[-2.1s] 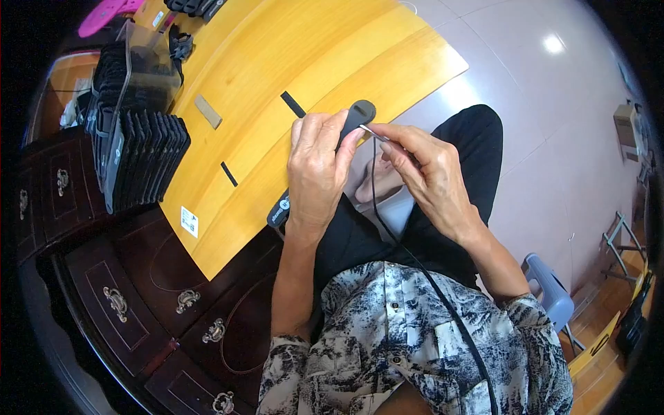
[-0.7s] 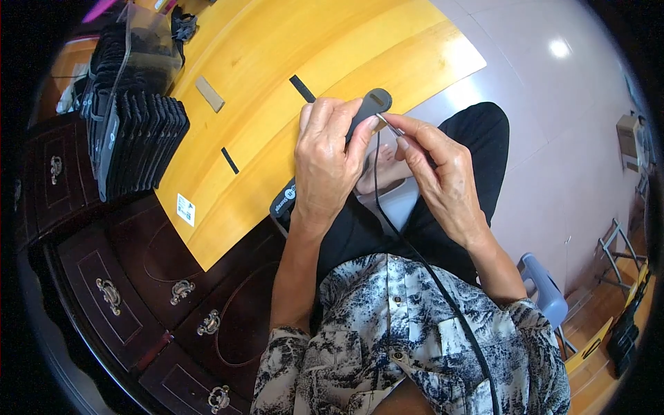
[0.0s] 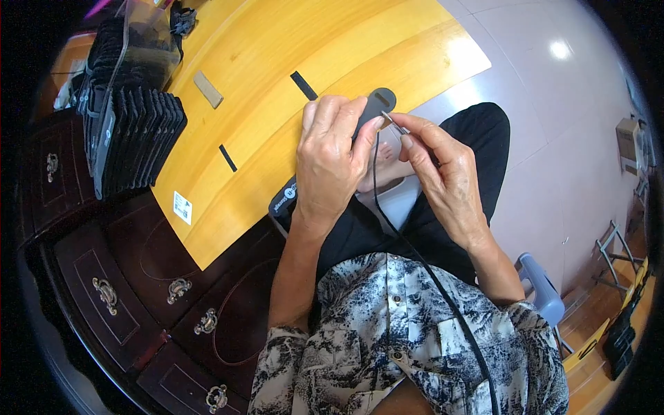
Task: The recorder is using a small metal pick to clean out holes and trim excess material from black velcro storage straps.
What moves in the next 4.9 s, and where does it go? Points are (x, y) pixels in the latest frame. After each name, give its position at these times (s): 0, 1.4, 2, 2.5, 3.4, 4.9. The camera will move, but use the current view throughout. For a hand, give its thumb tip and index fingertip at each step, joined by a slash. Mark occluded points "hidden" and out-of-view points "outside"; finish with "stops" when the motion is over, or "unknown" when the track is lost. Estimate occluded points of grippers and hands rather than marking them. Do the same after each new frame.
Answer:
stack of black velcro straps: (368, 112) (366, 114) (370, 112) (369, 112) (367, 112) (351, 125)
small metal pick with purple handle: (403, 130) (401, 134) (402, 132) (402, 134) (397, 129) (386, 124)
left hand: (375, 123)/(364, 102) (371, 122)/(364, 100) (374, 124)/(364, 100) (375, 124)/(363, 100) (376, 124)/(360, 102) (371, 126)/(348, 109)
right hand: (409, 141)/(398, 118) (406, 146)/(396, 119) (409, 145)/(398, 120) (408, 147)/(399, 122) (403, 142)/(394, 120) (391, 123)/(390, 113)

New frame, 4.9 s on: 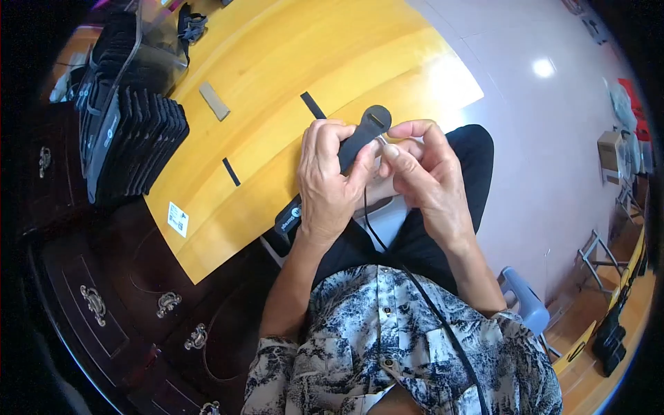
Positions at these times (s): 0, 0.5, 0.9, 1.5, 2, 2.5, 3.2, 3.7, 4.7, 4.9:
stack of black velcro straps: (353, 148) (380, 170) (390, 205) (365, 234) (321, 238) (334, 209) (277, 168) (322, 192) (299, 163) (297, 164)
small metal pick with purple handle: (387, 148) (425, 165) (426, 196) (421, 226) (423, 260) (402, 227) (436, 223) (366, 3) outside (251, 7)
black velcro strap: hidden hidden hidden hidden hidden (339, 220) (270, 184) (321, 79) outside outside
left hand: (371, 150)/(351, 133) (390, 178)/(379, 155) (396, 204)/(395, 175) (395, 247)/(392, 215) (430, 276)/(416, 240) (408, 270)/(416, 269) (300, 210)/(338, 205) (339, 249)/(351, 266) (313, 215)/(330, 228) (309, 216)/(328, 226)
right hand: (392, 148)/(390, 139) (415, 171)/(423, 156) (427, 201)/(427, 177) (426, 240)/(425, 223) (430, 272)/(427, 251) (425, 216)/(421, 199) (400, 244)/(400, 158) (351, 5)/(349, 2) (265, 2)/outside (254, 15)/(263, 8)

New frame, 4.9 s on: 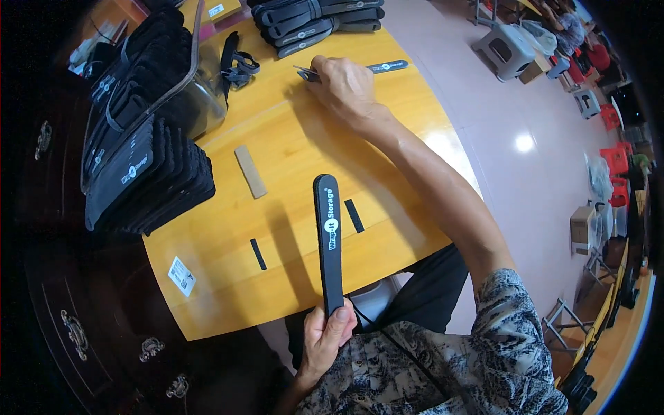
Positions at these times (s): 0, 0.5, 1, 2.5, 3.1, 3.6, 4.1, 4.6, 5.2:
stack of black velcro straps: (331, 257) (327, 263) (311, 282) (350, 350) (362, 358) (356, 360) (354, 362) (341, 353) (317, 337)
small metal pick with purple handle: (310, 72) (349, 81) (428, 304) (406, 304) (397, 303) (397, 301) (398, 296) (405, 304) (397, 321)
black velcro strap: (371, 68) (334, 94) stops
left hand: (340, 308)/(349, 314) (327, 314)/(359, 305) (362, 305)/(358, 270) (391, 301)/(379, 297) (384, 304)/(383, 311) (384, 304)/(383, 311) (384, 304)/(383, 311) (387, 316)/(378, 314) (402, 326)/(387, 298)
right hand: (311, 81)/(320, 76) (339, 99)/(346, 79) (435, 314)/(434, 300) (409, 316)/(404, 298) (400, 313)/(391, 298) (401, 308)/(396, 294) (403, 307)/(408, 298) (411, 312)/(408, 296) (412, 328)/(410, 315)

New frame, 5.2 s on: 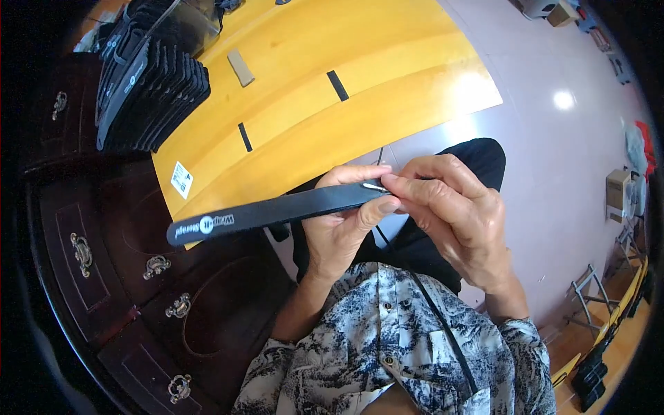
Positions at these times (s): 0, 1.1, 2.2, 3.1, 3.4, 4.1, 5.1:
stack of black velcro straps: (285, 210) (304, 191) (296, 195) (300, 167) (298, 161) (275, 170) (299, 238)
small metal pick with purple handle: (382, 190) (426, 198) outside outside outside (417, 181) (381, 197)
black velcro strap: hidden (306, 188) outside outside outside hidden hidden
left hand: (393, 205)/(374, 168) (382, 223)/(399, 212) (348, 262)/(363, 264) (342, 231)/(349, 211) (318, 215)/(348, 209) (330, 173)/(334, 148) (365, 195)/(338, 173)
right hand: (406, 207)/(396, 178) (395, 244)/(387, 193) outside outside (323, 5)/outside (423, 187)/(418, 174) (387, 211)/(383, 194)

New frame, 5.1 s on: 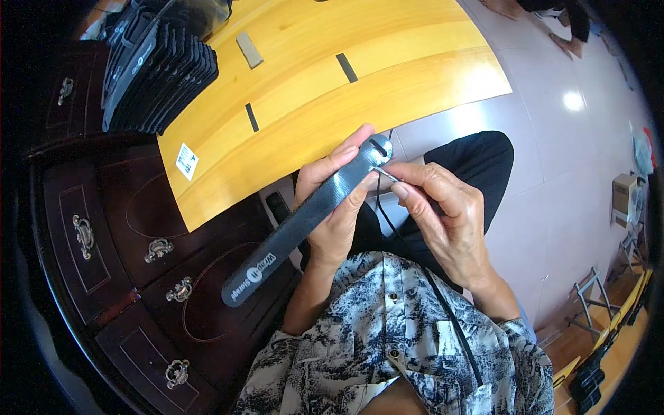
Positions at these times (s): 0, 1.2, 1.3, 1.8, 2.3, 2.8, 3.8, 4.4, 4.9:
stack of black velcro straps: (307, 217) (329, 231) (332, 227) (312, 194) (321, 204) (346, 233) (328, 227) (295, 196) (302, 178)
small metal pick with purple handle: (392, 177) (373, 161) (371, 159) (362, 149) (371, 152) (408, 157) (396, 153) (410, 162) (429, 156)
left hand: (375, 175)/(350, 151) (356, 157)/(340, 139) (362, 157)/(347, 138) (345, 153)/(332, 134) (352, 159)/(343, 139) (396, 165)/(380, 146) (385, 162)/(365, 141) (373, 183)/(357, 153) (400, 195)/(393, 170)
right hand: (398, 191)/(394, 174) (386, 168)/(369, 163) (393, 165)/(377, 158) (381, 160)/(365, 150) (384, 164)/(375, 162) (414, 165)/(418, 158) (416, 169)/(415, 158) (407, 168)/(405, 156) (425, 197)/(417, 181)

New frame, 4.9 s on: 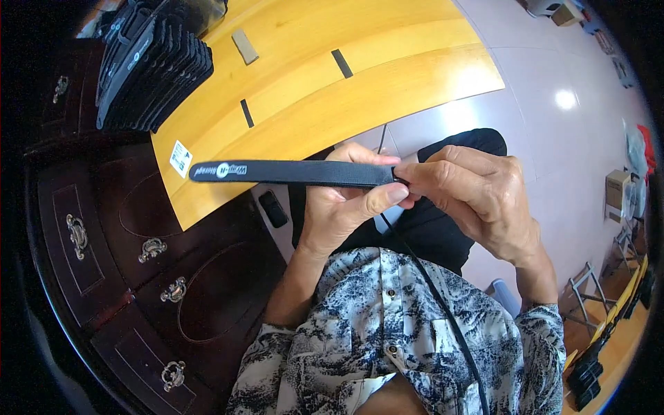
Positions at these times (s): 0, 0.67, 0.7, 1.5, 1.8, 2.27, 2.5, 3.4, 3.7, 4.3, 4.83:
stack of black velcro straps: (299, 173) (291, 188) (291, 184) (347, 154) (348, 142) (368, 153) (366, 152) (309, 118) (301, 122) (299, 131) (279, 152)
small metal pick with purple handle: (430, 152) (457, 144) (471, 141) (447, 115) (446, 124) (423, 99) outside outside (380, 0) (346, 7) (386, 152)
black velcro strap: hidden (294, 188) (293, 183) (368, 180) (356, 165) (377, 147) (405, 33) outside outside outside (358, 5)
left hand: (400, 191)/(392, 166) (389, 217)/(393, 194) (387, 211)/(391, 190) (413, 225)/(419, 229) (372, 189)/(399, 220) (355, 188)/(395, 193) (346, 196)/(374, 217) (303, 170)/(347, 180) (310, 170)/(348, 174) (321, 184)/(348, 175) (327, 167)/(330, 137)
right hand: (426, 194)/(417, 177) (436, 164)/(441, 134) (429, 178)/(434, 141) (411, 135)/(412, 138) (411, 139)/(409, 134) (385, 118)/(389, 119) outside (422, 0)/(431, 0) (385, 4)/(395, 3) (340, 21)/(350, 3) (396, 161)/(392, 148)

